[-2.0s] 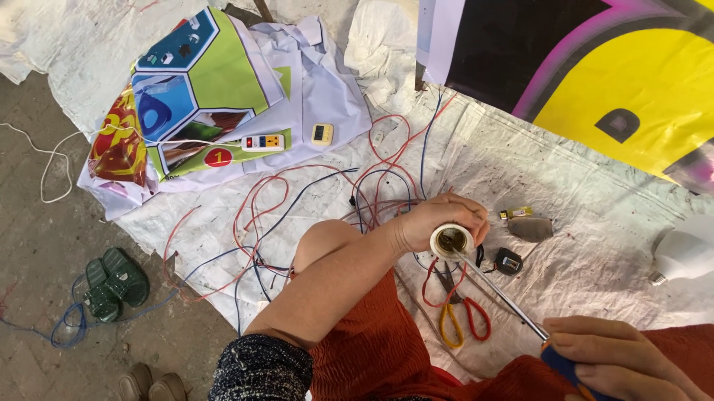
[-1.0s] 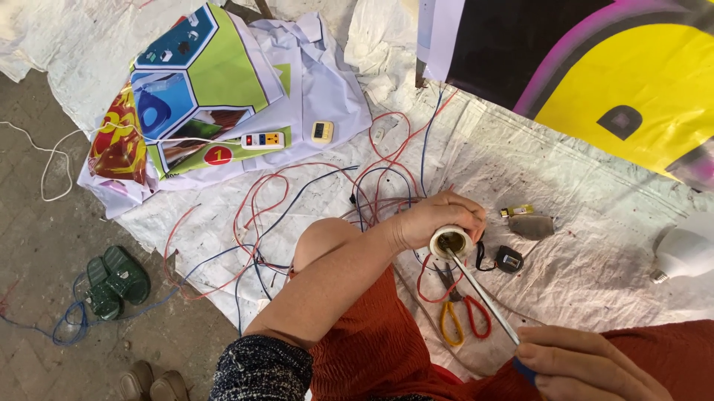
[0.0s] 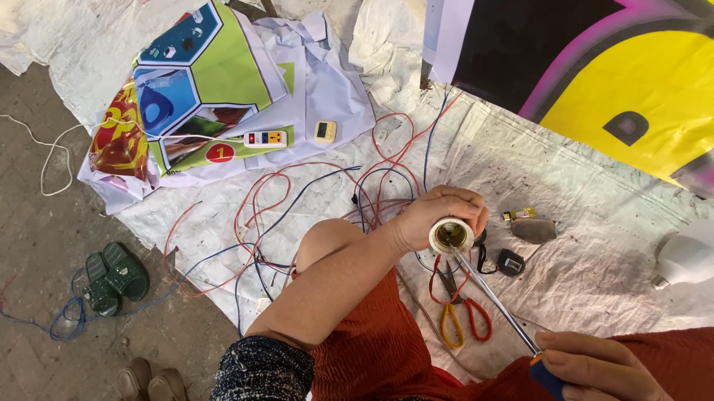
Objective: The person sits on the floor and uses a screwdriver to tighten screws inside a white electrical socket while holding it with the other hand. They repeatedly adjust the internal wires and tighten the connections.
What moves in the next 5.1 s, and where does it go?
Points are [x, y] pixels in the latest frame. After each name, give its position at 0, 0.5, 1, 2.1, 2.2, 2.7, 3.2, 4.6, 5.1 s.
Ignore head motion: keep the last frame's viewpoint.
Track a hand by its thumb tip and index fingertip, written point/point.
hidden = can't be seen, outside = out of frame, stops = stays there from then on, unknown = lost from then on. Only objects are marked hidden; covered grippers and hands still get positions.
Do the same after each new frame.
screwdriver with blue and orange handle: [522, 332] [512, 336] [506, 336] [525, 324] [531, 331] [528, 329] [521, 328] [525, 330] [535, 338]
right hand: [577, 388]/[555, 362] [550, 399]/[535, 374] outside/[525, 373] [577, 397]/[580, 387] [588, 398]/[584, 382] [579, 392]/[568, 374] [572, 394]/[566, 381] [583, 391]/[566, 372] [600, 398]/[577, 373]

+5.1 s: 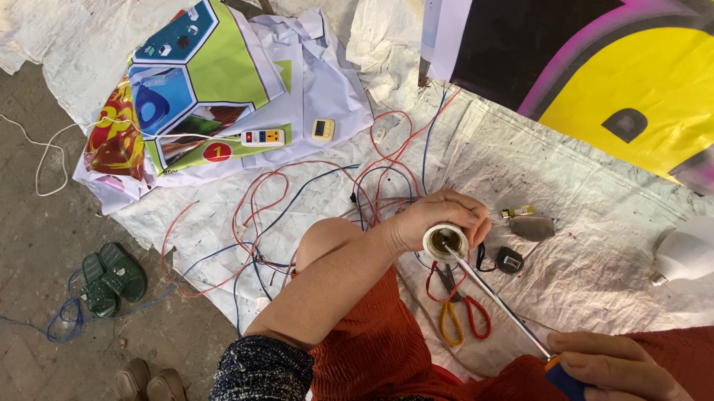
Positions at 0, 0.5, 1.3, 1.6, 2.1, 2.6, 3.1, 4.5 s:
white lamp socket: [445, 243] [449, 244] [450, 239] [451, 236] [454, 232] [457, 222] stops
screwdriver with blue and orange handle: [532, 336] [531, 340] [517, 339] [503, 341] [495, 334] [522, 324] [520, 322] [532, 312]
left hand: [471, 219]/[462, 238] [473, 223]/[463, 235] [474, 216]/[468, 233] [473, 211]/[468, 231] [472, 206]/[468, 223] [464, 193]/[469, 201] [467, 195]/[473, 203] [466, 192]/[473, 195]
right hand: [596, 396]/[574, 372] [590, 396]/[568, 373] [562, 380]/[541, 353] outside/[519, 381] [517, 400]/[510, 370] [561, 386]/[543, 352] [556, 381]/[539, 357] [540, 386]/[565, 375]

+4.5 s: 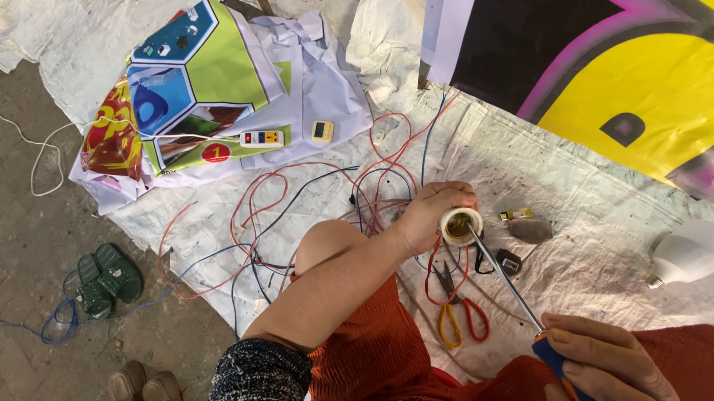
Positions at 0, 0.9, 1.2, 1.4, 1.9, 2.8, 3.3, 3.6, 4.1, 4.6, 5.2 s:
screwdriver with blue and orange handle: [532, 317] [535, 321] [526, 317] [518, 320] [541, 318] [511, 319] [520, 322] [518, 323] [531, 328] [533, 327] [500, 325]
left hand: [466, 197]/[474, 200] [466, 195]/[474, 196] [466, 194]/[475, 195] [470, 195]/[474, 200] [458, 194]/[463, 201] [464, 195]/[471, 198] [462, 198]/[468, 199] [462, 200]/[465, 203] [466, 206]/[468, 216] [465, 200]/[472, 200] [462, 199]/[468, 201]
right hand: [541, 392]/[566, 382] [558, 391]/[575, 375] [535, 396]/[557, 379] [518, 389]/[534, 366] [566, 397]/[583, 369] [504, 388]/[535, 370] [516, 382]/[553, 373] [516, 387]/[547, 379] [530, 386]/[577, 374] outside/[574, 379] [511, 390]/[514, 377]

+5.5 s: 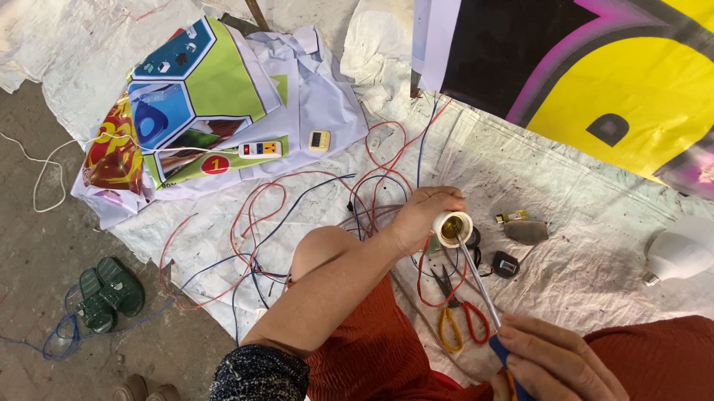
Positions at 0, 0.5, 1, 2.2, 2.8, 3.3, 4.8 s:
white lamp socket: [453, 228] [458, 231] [455, 232] [439, 240] stops
screwdriver with blue and orange handle: [494, 319] [516, 316] [507, 317] [512, 326] [521, 331] [521, 328] [529, 329]
left hand: [455, 201]/[463, 199] [460, 204]/[469, 204] [458, 204]/[466, 203] [461, 216]/[456, 239] [461, 218]/[455, 240] [463, 218]/[455, 241] [465, 223]/[457, 243]
right hand: [485, 383]/[511, 369] [514, 373]/[545, 362] [504, 375]/[532, 367] [558, 394]/[561, 384] [577, 393]/[567, 377] [571, 393]/[576, 383] [590, 394]/[592, 383]

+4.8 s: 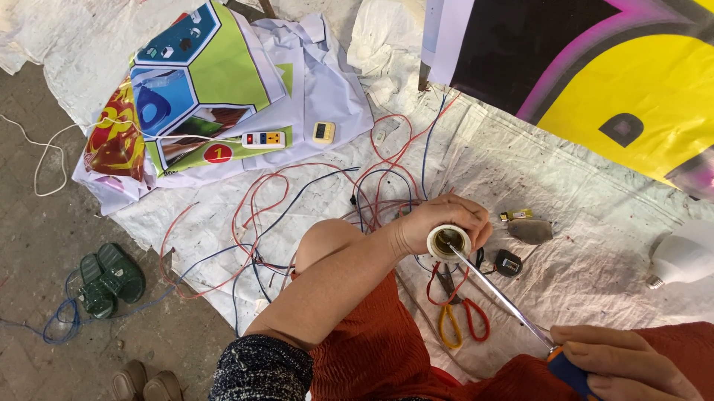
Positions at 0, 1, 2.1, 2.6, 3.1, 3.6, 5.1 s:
white lamp socket: [448, 243] [449, 238] [437, 228] [444, 235] [447, 238] [453, 239] [461, 219]
screwdriver with blue and orange handle: [535, 331] [508, 334] [529, 331] [520, 324] [514, 322] [514, 324] [519, 316]
left hand: [474, 221]/[466, 241] [471, 216]/[465, 236] [459, 205]/[452, 224] [469, 212]/[462, 235] [471, 216]/[465, 239] [472, 219]/[467, 233] [461, 193]/[465, 189]
right hand: [596, 398]/[599, 388] [553, 387]/[532, 363] [580, 393]/[564, 373] [572, 379]/[555, 359] [535, 400]/[558, 380] [523, 395]/[552, 374] [507, 375]/[536, 360]

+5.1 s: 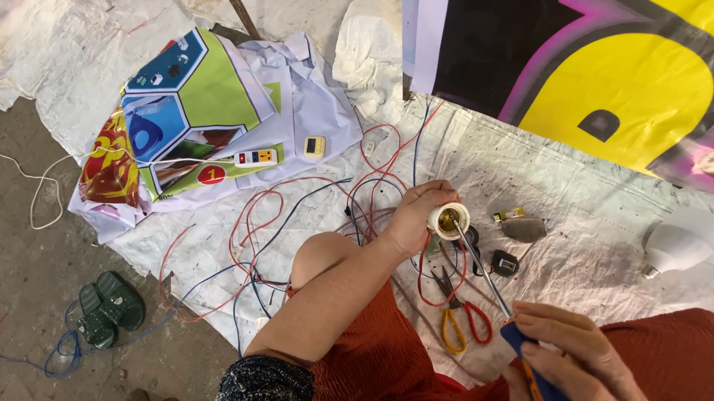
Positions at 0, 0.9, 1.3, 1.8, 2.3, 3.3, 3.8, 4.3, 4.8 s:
white lamp socket: [450, 221] [447, 223] [449, 225] [452, 226] [451, 222] [453, 222] [449, 228] [428, 169] [455, 187]
screwdriver with blue and orange handle: [507, 312] [510, 313] [529, 313] [527, 310] [513, 310] [499, 315] [518, 317] [515, 277] [498, 307]
left hand: [448, 196]/[451, 192] [450, 199]/[454, 197] [452, 198]/[459, 195] [454, 199]/[461, 199] [450, 195]/[454, 201] [453, 198]/[457, 198] [454, 203]/[460, 206] [432, 173]/[422, 164] [440, 201]/[438, 177]
right hand: [499, 370]/[524, 354] [507, 375]/[533, 360] [538, 377]/[567, 357] [527, 367]/[560, 350] [511, 365]/[541, 351] [494, 371]/[519, 360] [533, 392]/[552, 366] [508, 268]/[526, 245] [490, 310]/[500, 300]

